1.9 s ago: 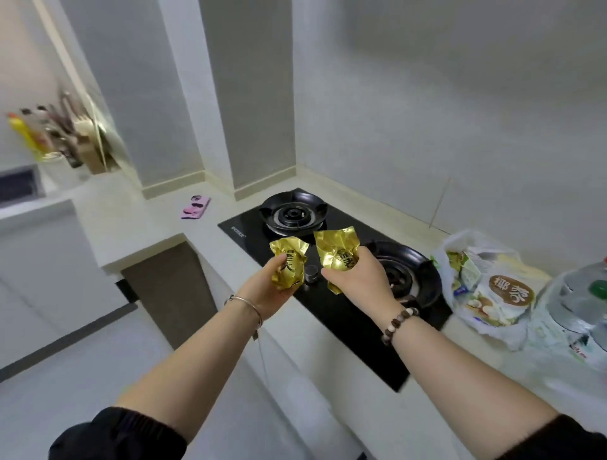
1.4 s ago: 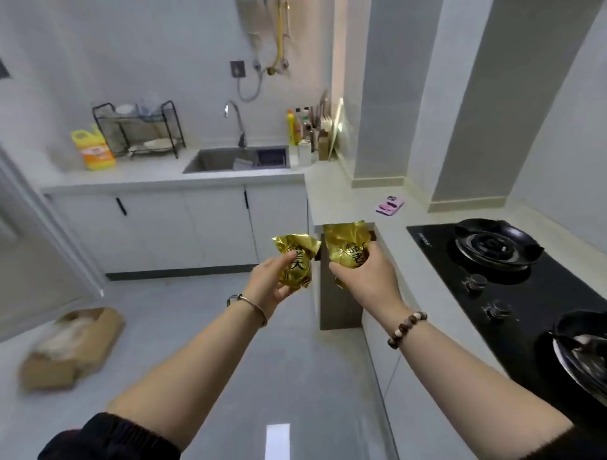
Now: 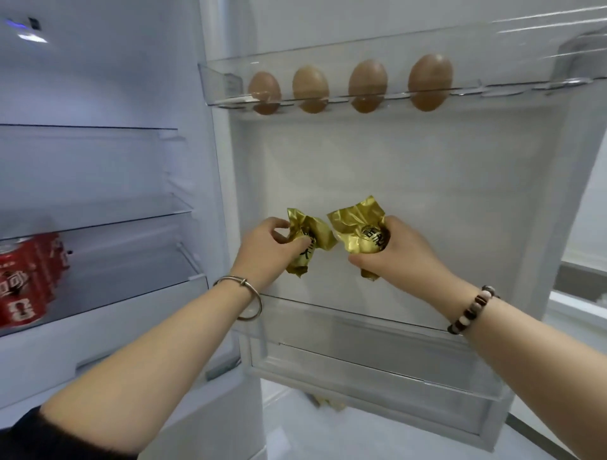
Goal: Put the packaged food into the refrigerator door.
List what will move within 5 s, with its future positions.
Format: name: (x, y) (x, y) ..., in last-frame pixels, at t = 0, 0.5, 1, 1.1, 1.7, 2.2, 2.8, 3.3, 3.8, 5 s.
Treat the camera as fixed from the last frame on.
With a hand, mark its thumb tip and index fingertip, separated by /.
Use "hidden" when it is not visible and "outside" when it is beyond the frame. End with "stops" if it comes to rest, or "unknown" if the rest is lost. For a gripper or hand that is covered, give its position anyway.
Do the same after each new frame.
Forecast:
gold foil packet: (306, 240) (286, 295) (277, 309) (277, 307) (264, 309) (261, 305) (255, 309) (248, 311) (251, 310) hidden
gold foil packet: (361, 232) (319, 280) (315, 290) (315, 291) (312, 297) (307, 294) (283, 314) (272, 315) (266, 315) (298, 327)
left hand: (310, 233)/(294, 223) (293, 291)/(275, 294) (287, 302)/(269, 299) (283, 296)/(266, 288) (275, 317)/(282, 290) (269, 309)/(272, 293) (271, 300)/(266, 295) (265, 292)/(263, 294) (268, 284)/(263, 289) outside
right hand: (349, 254)/(365, 235) (324, 301)/(341, 287) (326, 310)/(343, 300) (326, 311)/(341, 301) (324, 322)/(339, 307) (313, 324)/(337, 315) (275, 319)/(309, 312) (299, 321)/(311, 319) (283, 321)/(293, 307) outside

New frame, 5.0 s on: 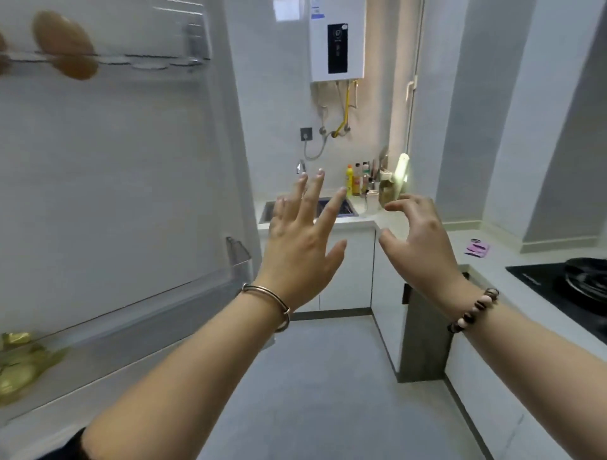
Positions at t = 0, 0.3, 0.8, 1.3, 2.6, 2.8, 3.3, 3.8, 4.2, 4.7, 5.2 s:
left hand: (344, 240)/(341, 187) (535, 244)/(539, 193) outside outside outside outside outside outside outside outside outside
right hand: (382, 226)/(383, 205) (565, 237)/(566, 215) outside outside outside outside outside outside outside outside outside

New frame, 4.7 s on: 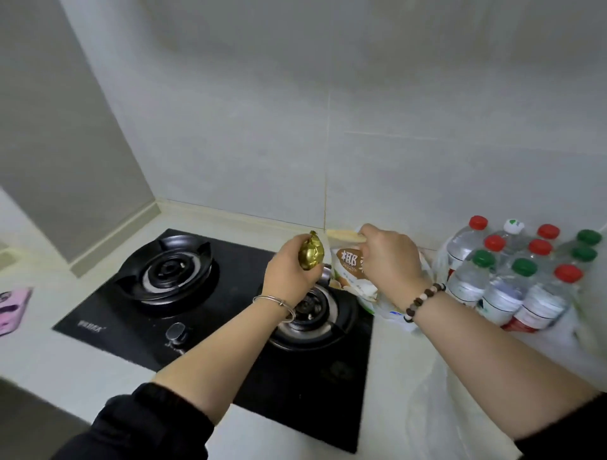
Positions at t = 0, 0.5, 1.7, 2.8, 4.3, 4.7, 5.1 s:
gold foil packet: (310, 251) (140, 417) hidden hidden hidden hidden hidden
shredded coconut pouch: (353, 265) (233, 401) hidden hidden hidden hidden hidden
left hand: (322, 262)/(311, 235) (176, 422)/(134, 392) unknown
right hand: (372, 242)/(365, 238) (228, 354)/(234, 357) unknown

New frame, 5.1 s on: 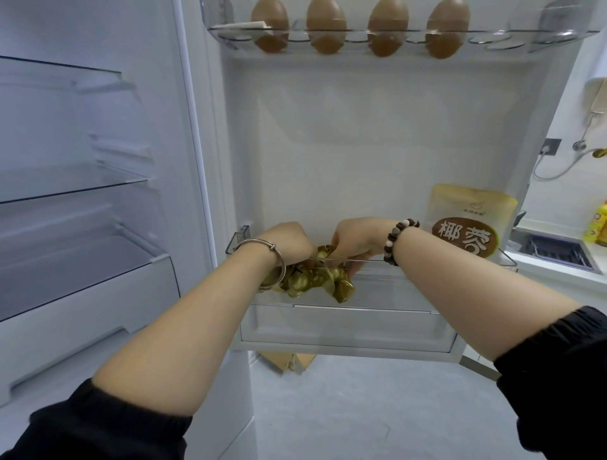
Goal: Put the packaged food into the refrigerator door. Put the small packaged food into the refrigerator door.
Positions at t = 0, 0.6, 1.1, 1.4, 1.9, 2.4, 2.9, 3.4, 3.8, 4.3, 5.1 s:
gold foil packet: (334, 276) (346, 274) stops
left hand: (308, 255)/(301, 258) (346, 227)/(352, 226) outside outside unknown
right hand: (321, 265)/(335, 264) (386, 221)/(375, 216) outside outside unknown

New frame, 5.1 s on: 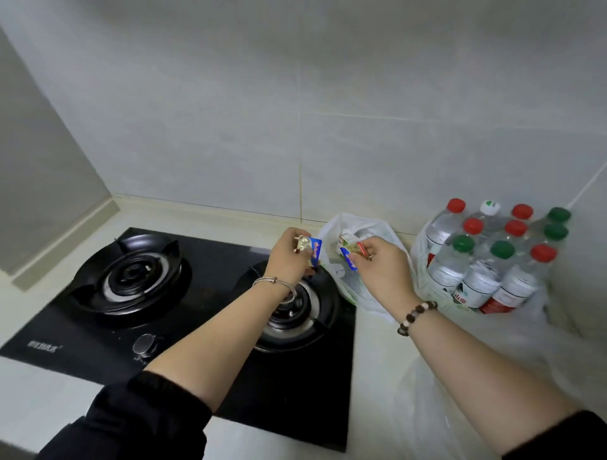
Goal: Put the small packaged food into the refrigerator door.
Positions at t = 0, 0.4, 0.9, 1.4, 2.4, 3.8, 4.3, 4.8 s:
small blue-lidded butter pack: (309, 248) (227, 337) hidden hidden hidden hidden hidden hidden
small blue-lidded butter pack: (354, 254) (274, 314) outside hidden hidden hidden hidden hidden
left hand: (304, 249)/(310, 238) (223, 338)/(224, 324) unknown
right hand: (354, 253)/(360, 258) (271, 318)/(274, 320) unknown

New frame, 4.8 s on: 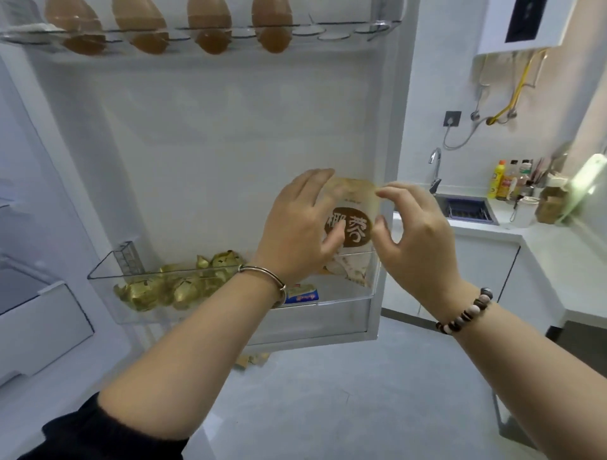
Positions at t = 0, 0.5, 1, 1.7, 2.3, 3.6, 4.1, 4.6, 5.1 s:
left hand: (341, 218)/(340, 184) outside unknown
right hand: (382, 212)/(381, 192) outside unknown

